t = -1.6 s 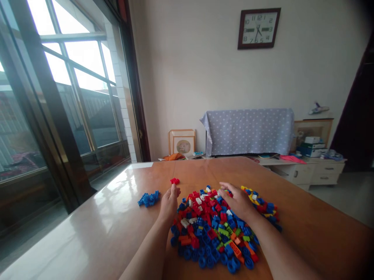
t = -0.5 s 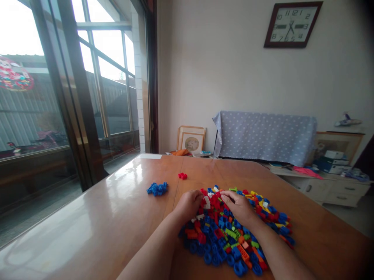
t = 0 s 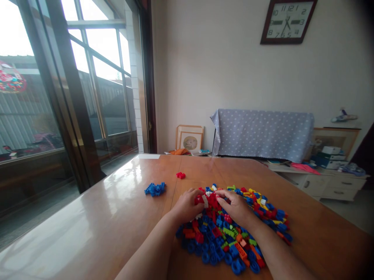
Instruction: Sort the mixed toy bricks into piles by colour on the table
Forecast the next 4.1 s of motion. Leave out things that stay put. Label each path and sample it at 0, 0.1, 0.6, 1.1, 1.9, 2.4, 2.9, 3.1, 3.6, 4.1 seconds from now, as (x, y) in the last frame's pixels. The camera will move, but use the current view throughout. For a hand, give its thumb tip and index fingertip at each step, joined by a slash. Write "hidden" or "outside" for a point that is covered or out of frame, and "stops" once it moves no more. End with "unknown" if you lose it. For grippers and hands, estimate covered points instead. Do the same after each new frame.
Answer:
small white brick: (205, 201) (205, 201) (205, 200) hidden hidden (204, 192) (210, 196) (212, 196) (194, 187) (179, 187)
left hand: (202, 205)/(206, 196) (205, 209)/(208, 197) (207, 208)/(207, 194) (206, 204)/(208, 198) (204, 201)/(207, 199) (208, 194)/(206, 191) (212, 195)/(208, 191) (214, 196)/(210, 192) (196, 188)/(193, 187) (180, 187)/(177, 187)
right hand: (220, 199)/(215, 194) (219, 199)/(214, 195) (218, 201)/(212, 196) (217, 201)/(211, 198) (217, 200)/(211, 197) (217, 200)/(212, 190) (211, 203)/(208, 191) (211, 200)/(209, 193) (218, 196)/(213, 191) (223, 194)/(218, 191)

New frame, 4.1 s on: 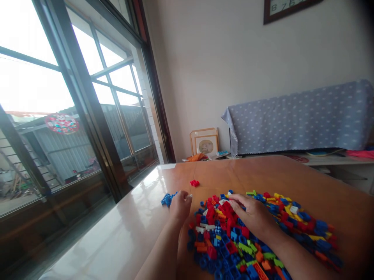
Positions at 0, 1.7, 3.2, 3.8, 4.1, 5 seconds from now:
small white brick: (189, 196) (163, 221) hidden (166, 220) (177, 214) (178, 214)
small cluster of blue bricks: (168, 200) hidden (192, 195) (188, 196) stops
right hand: (233, 203)/(229, 199) (237, 202)/(234, 201) (238, 198)/(235, 199) (240, 200)/(236, 200) stops

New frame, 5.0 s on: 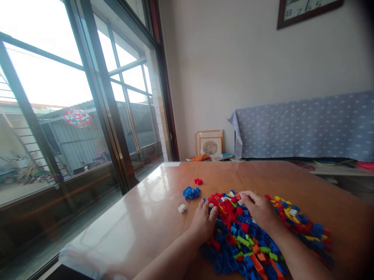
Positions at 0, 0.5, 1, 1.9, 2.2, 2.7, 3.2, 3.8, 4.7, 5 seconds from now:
left hand: (217, 208)/(211, 202) (215, 192)/(214, 198) (219, 194)/(221, 203) (226, 202)/(229, 201) (223, 197)/(227, 196) (231, 207)/(230, 195) (235, 222)/(232, 200) (236, 219)/(234, 203) (226, 208)/(228, 208) (225, 205)/(229, 202)
right hand: (242, 196)/(239, 197) (246, 193)/(243, 195) (252, 188)/(249, 191) (254, 192)/(251, 192) (254, 194)/(250, 192) (266, 196)/(263, 195) (253, 216)/(249, 208) (259, 210)/(257, 206) (256, 201)/(252, 197) (258, 190)/(255, 185)

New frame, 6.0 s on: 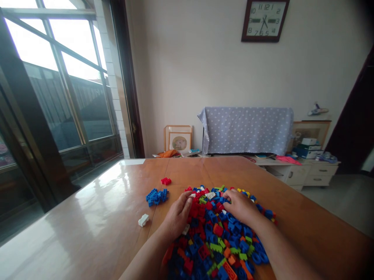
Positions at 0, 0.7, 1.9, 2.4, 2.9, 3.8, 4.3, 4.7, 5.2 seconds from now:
long white brick: (186, 229) (186, 229) (186, 229) (186, 229) (186, 229) (187, 229) (185, 222) (190, 214) (196, 209)
white brick: (210, 195) (210, 195) (210, 195) (210, 195) (210, 195) (209, 195) (213, 197) (212, 206) (201, 214)
left hand: (192, 200)/(195, 194) (207, 218)/(206, 205) (148, 196)/(147, 190) (147, 204)/(149, 204) (149, 219)/(152, 215) (185, 236)/(183, 227) (179, 228)/(185, 215) (185, 222)/(193, 217) (201, 217)/(201, 214)
right hand: (227, 204)/(225, 200) (206, 208)/(204, 204) (220, 197)/(218, 199) (225, 195)/(223, 197) (224, 196)/(221, 197) (217, 203)/(210, 199) (220, 200)/(212, 196) (213, 198)/(206, 195) (203, 211)/(195, 207)

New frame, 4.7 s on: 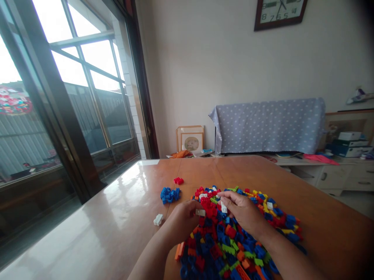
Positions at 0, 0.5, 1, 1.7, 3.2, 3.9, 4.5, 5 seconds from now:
long white brick: (200, 212) (207, 208) (207, 209) (170, 202) (180, 224) (171, 220) (159, 223) (159, 223)
white brick: (224, 206) (211, 213) (207, 211) (170, 205) hidden (175, 215) (163, 221) (163, 221)
left hand: (196, 220)/(204, 216) (212, 216)/(211, 213) (210, 218)/(208, 214) (169, 211)/(168, 211) (172, 219)/(178, 217) (169, 211)/(174, 207) (158, 213)/(162, 210) (172, 220)/(178, 214)
right hand: (223, 198)/(217, 195) (213, 210)/(206, 206) (212, 212)/(210, 211) (217, 210)/(212, 206) (221, 209)/(216, 210) stops

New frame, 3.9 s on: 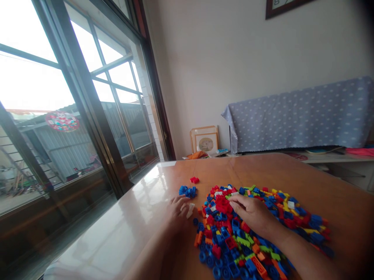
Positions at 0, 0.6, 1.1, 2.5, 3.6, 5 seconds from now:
long white brick: (189, 213) (179, 216) (179, 216) (179, 216) (179, 216) hidden
white brick: (192, 206) (182, 210) (182, 210) (182, 210) (182, 210) hidden
left hand: (187, 205)/(191, 201) (177, 206)/(181, 203) (190, 212)/(195, 208) (187, 212)/(189, 210) (237, 243)/(231, 204) (200, 183)/(199, 178)
right hand: (233, 204)/(228, 204) (234, 203)/(230, 204) (234, 203)/(230, 204) (217, 235)/(214, 215) (251, 194)/(250, 192) (255, 185)/(251, 181)

